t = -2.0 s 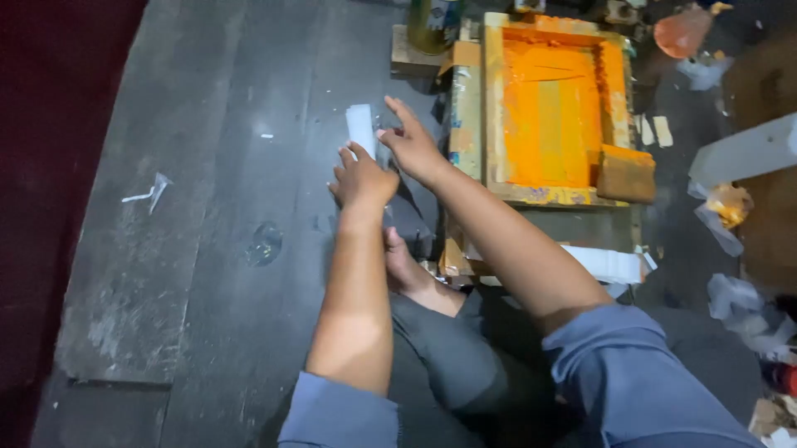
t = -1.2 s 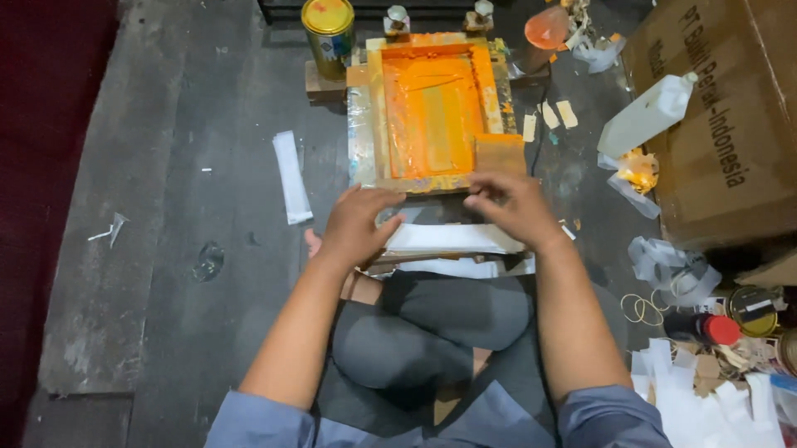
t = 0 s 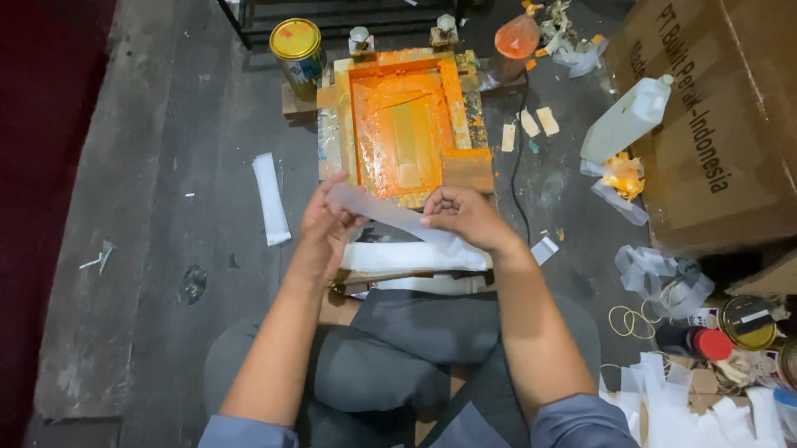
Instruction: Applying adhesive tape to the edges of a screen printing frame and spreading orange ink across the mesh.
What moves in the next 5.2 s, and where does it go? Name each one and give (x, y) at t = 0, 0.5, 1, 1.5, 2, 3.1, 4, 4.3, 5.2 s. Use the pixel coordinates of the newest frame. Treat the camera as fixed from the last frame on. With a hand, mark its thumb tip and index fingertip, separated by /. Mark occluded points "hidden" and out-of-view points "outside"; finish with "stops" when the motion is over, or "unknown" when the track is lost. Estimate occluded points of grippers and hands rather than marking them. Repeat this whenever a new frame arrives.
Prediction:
translucent plastic strip: (396, 218) (390, 176) (409, 186) (422, 202) (427, 206) (437, 207) (437, 203) (437, 203) (430, 183)
left hand: (341, 203)/(344, 176) (391, 236)/(377, 192) (396, 246)/(392, 201) (407, 258)/(407, 219) (411, 261)/(412, 246) (405, 252)/(411, 239) (402, 247)/(406, 230) (401, 247)/(404, 231) (397, 239)/(401, 221)
right hand: (423, 223)/(422, 213) (399, 214)/(405, 208) (416, 200)/(420, 195) (437, 178)/(442, 176) (446, 170)/(450, 169) (456, 164)/(453, 158) (478, 159)/(469, 162) (472, 161)/(468, 163) (431, 183)/(434, 171)

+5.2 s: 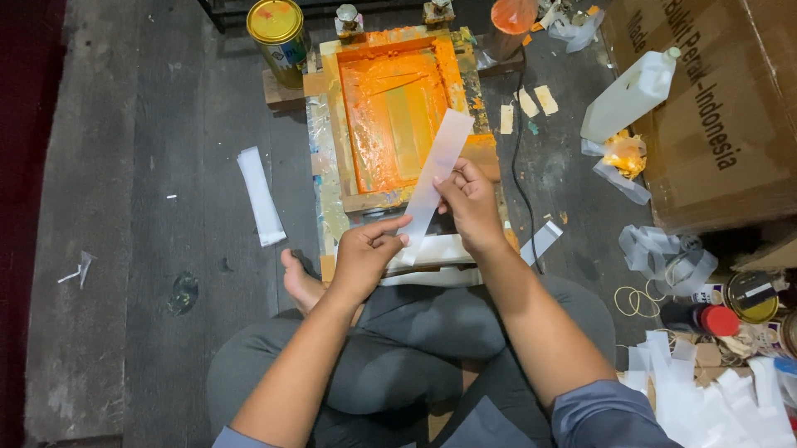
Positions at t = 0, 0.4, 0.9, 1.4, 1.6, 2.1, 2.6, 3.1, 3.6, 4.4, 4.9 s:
translucent plastic strip: (435, 178) (423, 166) (401, 178) (397, 173) (401, 173) (394, 196) (363, 216) (388, 182) (407, 159) (410, 152) (411, 152)
wooden screen printing frame with orange ink: (398, 119) (398, 119) (398, 119) (398, 119) (398, 119) (397, 118) (396, 115) (382, 60) (394, 63) stops
wooden squeegee: (478, 154) (478, 154) (478, 154) (478, 154) (478, 154) (457, 158) (453, 160) (451, 25) outside outside outside
left hand: (403, 239)/(405, 220) (396, 234)/(396, 211) (383, 228)/(379, 206) (383, 227)/(378, 204) (386, 228)/(382, 205) (378, 233)/(377, 209) (337, 247)/(337, 220) (360, 226)/(366, 204) (412, 209)/(401, 186) (418, 200)/(408, 175) (420, 196)/(406, 172)
right hand: (436, 178)/(438, 164) (415, 196)/(417, 179) (396, 216)/(396, 194) (397, 220)/(395, 192) (406, 210)/(406, 184) (446, 210)/(442, 159) (455, 197)/(452, 168) (451, 82)/(454, 51) (456, 101)/(458, 69) (459, 100)/(462, 71) (460, 101)/(463, 73)

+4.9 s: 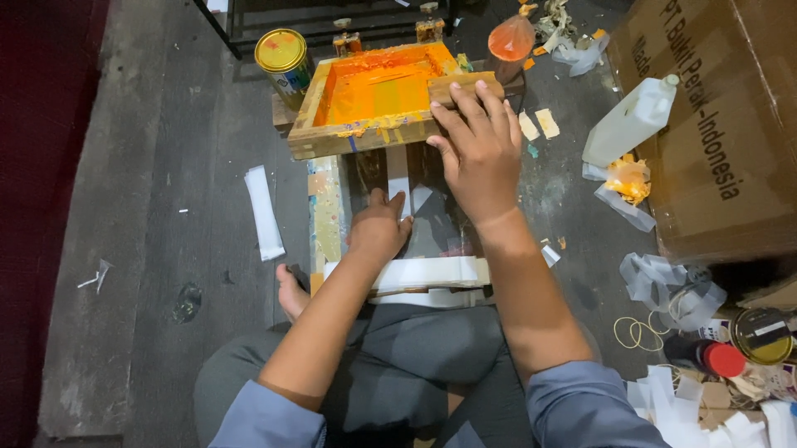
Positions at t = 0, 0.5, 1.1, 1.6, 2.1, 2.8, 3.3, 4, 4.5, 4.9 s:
wooden screen printing frame with orange ink: (379, 97) (379, 97) (381, 106) (391, 136) (389, 144) stops
wooden squeegee: (464, 88) (465, 89) (461, 105) (457, 163) (453, 180) (444, 170) (380, 128) (393, 202) (379, 118) (383, 165)
left hand: (409, 219)/(398, 195) (404, 215)/(399, 197) (353, 239)/(337, 216) (321, 240)/(310, 210) (333, 233)/(320, 204) (325, 225)/(327, 205) stops
right hand: (433, 133)/(434, 107) (433, 134)/(436, 109) (432, 155)/(437, 118) (438, 211)/(436, 167) (441, 226)/(435, 184) (446, 185)/(439, 163) (382, 131)/(371, 126) (404, 208)/(395, 206) (387, 132)/(373, 115) (393, 174)/(380, 162)

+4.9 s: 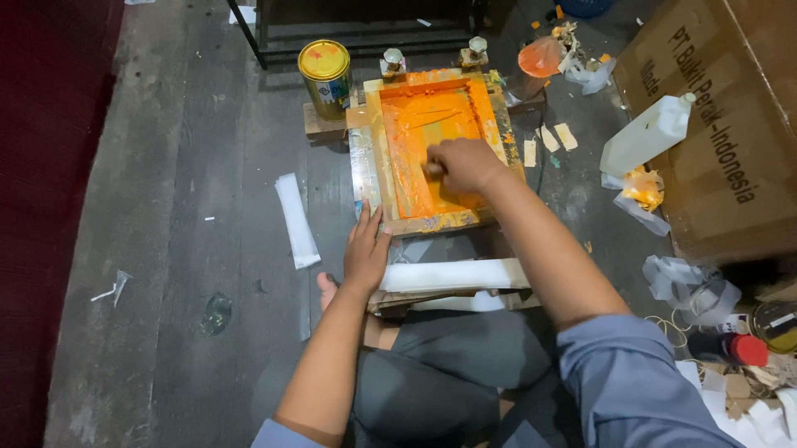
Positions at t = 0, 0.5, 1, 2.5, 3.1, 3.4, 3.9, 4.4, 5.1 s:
wooden squeegee: (437, 169) (440, 130) (441, 166) (436, 143) (451, 201) (439, 161) (437, 161) (450, 170) (460, 208)
right hand: (449, 178)/(434, 166) (453, 129)/(437, 126) (452, 175)/(437, 164) (446, 145)/(434, 145) (470, 200)/(452, 202) (443, 165)/(429, 159) (449, 179)/(428, 153) (460, 180)/(443, 172) (475, 218)/(454, 205)

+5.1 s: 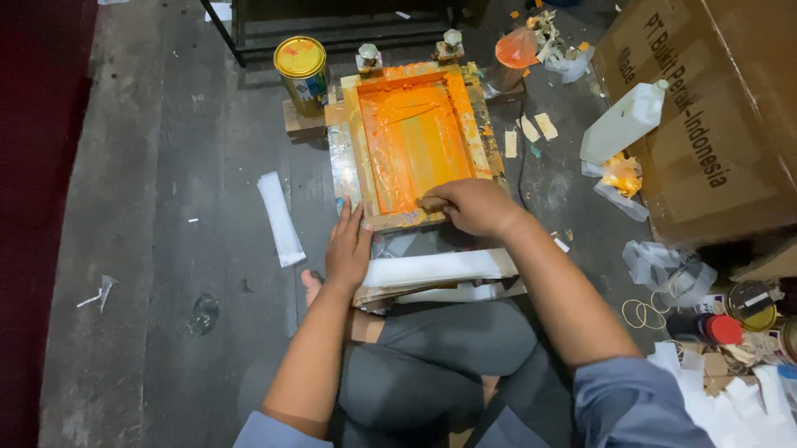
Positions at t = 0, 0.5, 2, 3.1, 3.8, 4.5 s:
wooden screen printing frame with orange ink: (415, 144) (415, 144) (417, 143) (414, 93) (421, 93) (428, 95)
wooden squeegee: (437, 203) (483, 183) (486, 175) (507, 82) (509, 80) (516, 83)
left hand: (367, 224)/(361, 203) (370, 223)/(363, 202) (373, 219)/(358, 199) (373, 216)/(365, 200) (431, 210)/(406, 200) (412, 215)/(388, 191)
right hand: (451, 211)/(432, 200) (493, 200)/(475, 179) (476, 211)/(478, 185) (484, 118)/(504, 79) (483, 122)/(500, 85) (486, 126)/(502, 90)

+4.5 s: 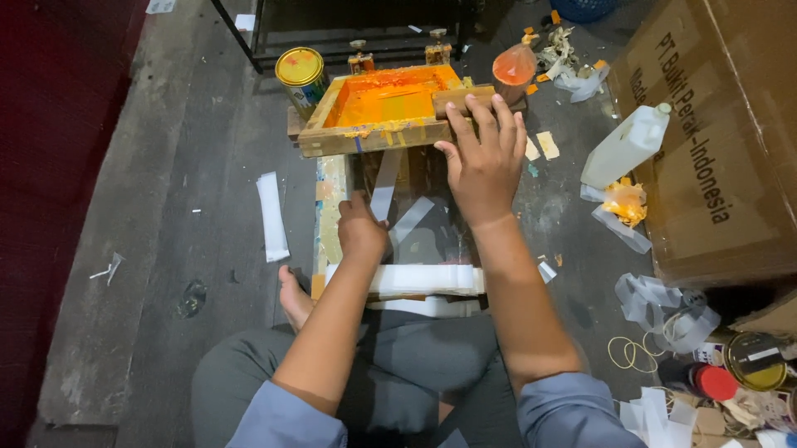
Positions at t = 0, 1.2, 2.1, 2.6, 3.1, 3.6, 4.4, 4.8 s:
translucent plastic strip: (386, 182) (379, 251) (364, 206) (360, 208) (364, 219) (367, 214) (391, 214) (402, 228)
wooden screen printing frame with orange ink: (386, 108) (384, 114) (390, 151) (383, 154) stops
wooden squeegee: (463, 101) (452, 114) (443, 182) (434, 191) stops
left hand: (384, 224)/(362, 199) (341, 262)/(348, 253) (349, 258)/(342, 252) (357, 244)/(351, 235) (360, 252)/(353, 239) (365, 258)/(359, 247) (374, 278)/(375, 262) (374, 286)/(379, 269)
right hand: (436, 142)/(449, 107) (439, 155)/(448, 123) (444, 229)/(431, 181) (403, 228)/(407, 199) (365, 254)/(364, 240) (370, 250)/(366, 237) (401, 222)/(400, 211) (420, 206)/(421, 197)

